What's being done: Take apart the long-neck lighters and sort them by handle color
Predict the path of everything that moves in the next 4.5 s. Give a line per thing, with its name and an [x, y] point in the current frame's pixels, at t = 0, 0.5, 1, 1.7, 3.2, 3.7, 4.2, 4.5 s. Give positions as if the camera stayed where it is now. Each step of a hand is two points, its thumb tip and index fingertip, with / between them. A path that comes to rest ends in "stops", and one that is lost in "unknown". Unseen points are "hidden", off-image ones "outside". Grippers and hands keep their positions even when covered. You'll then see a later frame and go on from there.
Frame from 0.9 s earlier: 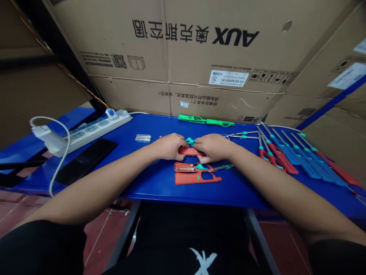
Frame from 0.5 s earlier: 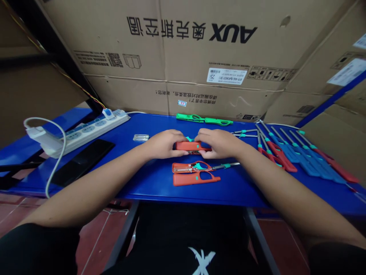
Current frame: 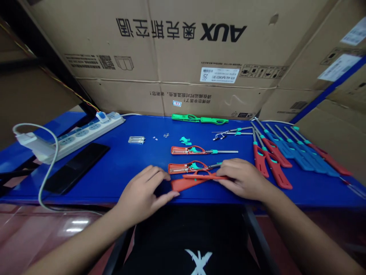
red lighter handle shell half: [205, 176] [230, 174] [231, 166] [204, 180] [215, 116] stops
red lighter handle shell half: [190, 183] [191, 182] [199, 180] [199, 182] [215, 118] stops
left hand: [177, 192]/[170, 180] [180, 196]/[181, 187] [185, 191]/[188, 184] [182, 181]/[188, 171] [167, 121]/[164, 125] [170, 125]/[167, 129] [172, 128]/[169, 131] [172, 129]/[169, 132]
right hand: [218, 177]/[217, 179] [246, 167]/[243, 177] [249, 178]/[244, 176] [215, 188]/[208, 186] [218, 120]/[218, 120] stops

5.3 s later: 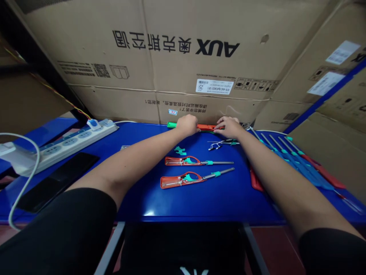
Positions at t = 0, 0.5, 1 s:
left hand: [199, 131]/[195, 128] [199, 131]/[196, 128] [183, 124]/[182, 123]

